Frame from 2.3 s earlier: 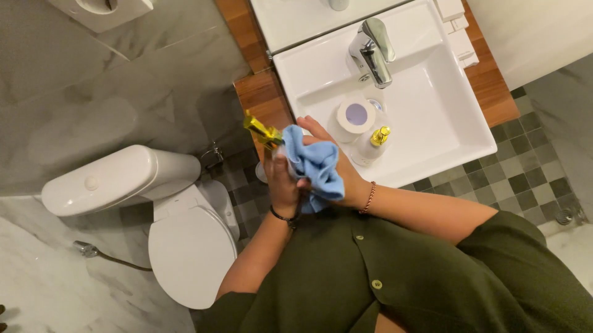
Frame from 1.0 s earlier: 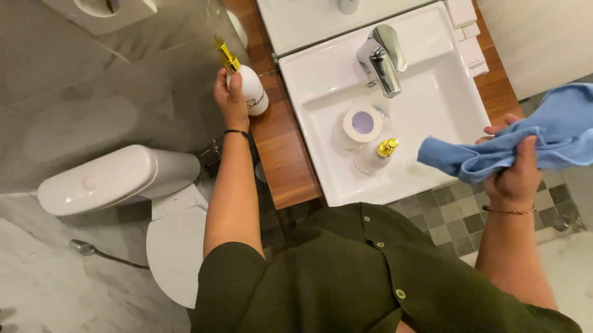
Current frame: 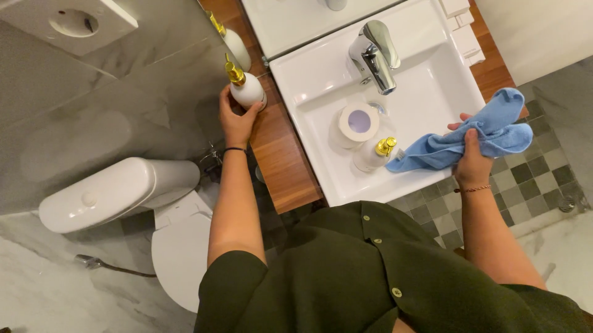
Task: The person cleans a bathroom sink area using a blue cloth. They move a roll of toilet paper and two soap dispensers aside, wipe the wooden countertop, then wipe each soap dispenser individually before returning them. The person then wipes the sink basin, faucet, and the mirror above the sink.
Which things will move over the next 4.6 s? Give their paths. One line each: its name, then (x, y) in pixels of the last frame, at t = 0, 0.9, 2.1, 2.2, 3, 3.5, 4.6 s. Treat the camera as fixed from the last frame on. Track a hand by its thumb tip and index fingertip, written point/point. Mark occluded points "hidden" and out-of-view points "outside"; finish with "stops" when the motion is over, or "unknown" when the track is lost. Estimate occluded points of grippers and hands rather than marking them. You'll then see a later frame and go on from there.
blue cleaning cloth: (468, 139) (462, 141) (450, 145) (452, 144) (436, 69) (435, 176) (429, 145)
white shampoo dispenser with gold pump: (246, 87) (242, 86) (268, 98) stops
white body wash dispenser with gold pump: (374, 154) (374, 154) (369, 161) (365, 159) (427, 148) (404, 138) (398, 142)
left hand: (259, 103)/(233, 84) (252, 102)/(202, 92) (376, 159)/(361, 146) (371, 159)/(357, 148) (399, 128)/(408, 113) (385, 130)/(393, 115) (389, 148)/(376, 126)
right hand: (473, 129)/(463, 118) (460, 127)/(454, 116) (448, 146)/(433, 130) (451, 144)/(434, 129) (451, 92)/(455, 71) (431, 192)/(415, 172) (409, 179)/(413, 151)

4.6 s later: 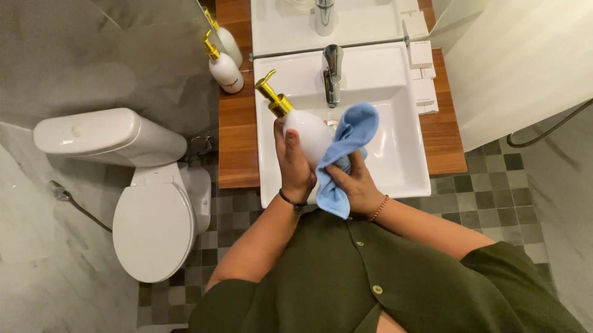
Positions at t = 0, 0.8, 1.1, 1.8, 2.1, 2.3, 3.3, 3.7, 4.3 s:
blue cleaning cloth: (345, 153) (347, 125) (358, 154) (349, 134) (354, 161) (355, 172) (345, 122) (355, 140) (362, 137)
white body wash dispenser with gold pump: (306, 132) (322, 144) (316, 135) (301, 141) (312, 148) (317, 146) (346, 177) (345, 182) (337, 176)
left hand: (291, 131)/(294, 115) (313, 143)/(316, 123) (283, 142)/(292, 120) (267, 142)/(310, 120) (277, 145)/(312, 125) (284, 139)/(300, 122) (333, 158)/(351, 144) (338, 167)/(348, 148) (330, 169)/(335, 153)
right hand: (324, 179)/(329, 152) (341, 139)/(332, 129) (339, 164)/(328, 143) (331, 191)/(346, 125) (340, 182)/(337, 149) (324, 189)/(334, 136) (362, 138)/(367, 103) (365, 136)/(354, 139) (364, 143)/(356, 131)

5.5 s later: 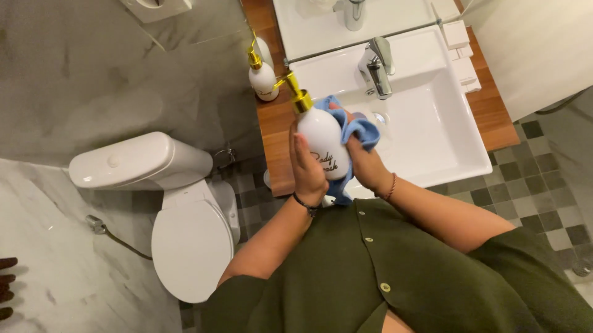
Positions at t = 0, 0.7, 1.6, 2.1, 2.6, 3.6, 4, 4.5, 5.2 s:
blue cleaning cloth: (352, 131) (433, 140) (426, 149) (417, 151) (437, 144) stops
white body wash dispenser with gold pump: (320, 139) (263, 127) (276, 109) stops
white toilet paper roll: (358, 127) (358, 127) (358, 127) (358, 127) (365, 133) (371, 126) (308, 151) (275, 177) (289, 146)
left hand: (297, 132)/(306, 117) (274, 132)/(248, 116) (295, 120)/(259, 98) (365, 155)/(363, 121) (361, 146)/(361, 143) (379, 145)/(361, 141) (302, 161)/(299, 155) (279, 186)/(267, 186) (308, 152)/(276, 139)
right hand: (334, 136)/(328, 126) (446, 138)/(451, 127) (432, 147)/(450, 134) (408, 162)/(417, 137) (394, 140)/(392, 110) (391, 166)/(383, 156) (407, 170)/(394, 150) (384, 167)/(368, 149) (368, 179)/(364, 175)

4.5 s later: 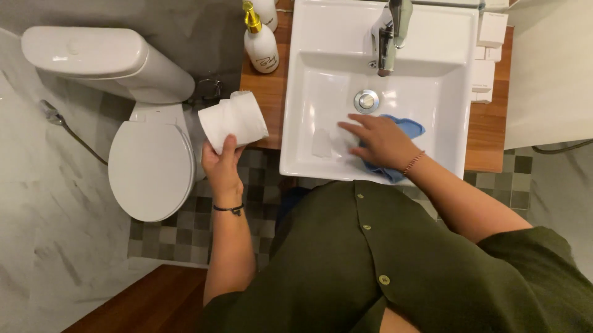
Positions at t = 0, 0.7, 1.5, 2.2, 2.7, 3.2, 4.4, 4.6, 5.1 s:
blue cleaning cloth: (397, 141) (397, 141) (371, 151) (322, 124) (335, 139) (356, 113) (392, 144) (442, 95) (418, 51)
white toilet paper roll: (233, 122) (260, 94) (255, 93) stops
small scrap of toilet paper: (322, 144) (329, 156) (268, 174) hidden hidden hidden hidden hidden hidden
left hand: (233, 133)/(221, 129) (277, 107)/(244, 80) (265, 174)/(269, 168) (270, 165)/(276, 157) (300, 143)/(297, 108) (291, 146)/(286, 111) (301, 159)/(291, 128) (314, 159)/(306, 135) (309, 154)/(309, 142)
right hand: (353, 150)/(344, 127) (334, 158)/(332, 152) (375, 162)/(360, 149) (319, 143)/(310, 129) (324, 163)/(315, 153) (333, 130)/(331, 107) (395, 127)/(388, 118) (445, 75)/(455, 50) (402, 38)/(405, 13)

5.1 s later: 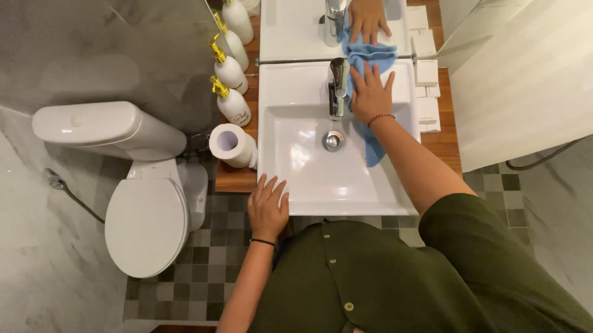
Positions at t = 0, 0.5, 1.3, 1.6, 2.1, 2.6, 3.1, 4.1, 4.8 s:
blue cleaning cloth: (369, 97) (365, 102) (389, 105) (330, 149) (277, 110) (296, 108) (338, 136) (389, 109) (403, 186)
right hand: (356, 87)/(355, 68) (349, 97)/(350, 80) (383, 96)/(385, 79) (339, 148)/(327, 137) (255, 106)/(262, 83) (282, 98)/(287, 79) (343, 116)/(341, 98) (398, 80)/(401, 71) (420, 179)/(429, 170)

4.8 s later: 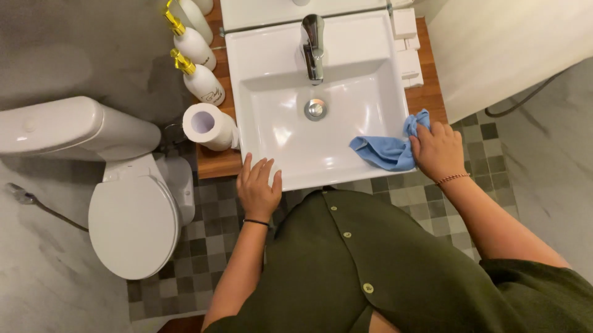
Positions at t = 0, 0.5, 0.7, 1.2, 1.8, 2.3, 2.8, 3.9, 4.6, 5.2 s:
blue cleaning cloth: (394, 148) (355, 154) (301, 163) (273, 141) (367, 137) (352, 143) (342, 61) (279, 73) (352, 60) (378, 75)
left hand: (280, 172)/(273, 163) (262, 217)/(259, 201) (249, 230)/(247, 215) (254, 231)/(253, 216) (277, 193)/(276, 179) (290, 170)/(280, 156) stops
right hand: (410, 138)/(418, 128) (350, 163)/(358, 162) (298, 171)/(305, 168) (266, 134)/(268, 131) (368, 129)/(375, 131) (340, 115)/(338, 118) (326, 81)/(326, 60) (239, 86)/(231, 71) (332, 53)/(331, 38) (374, 64)/(377, 46)

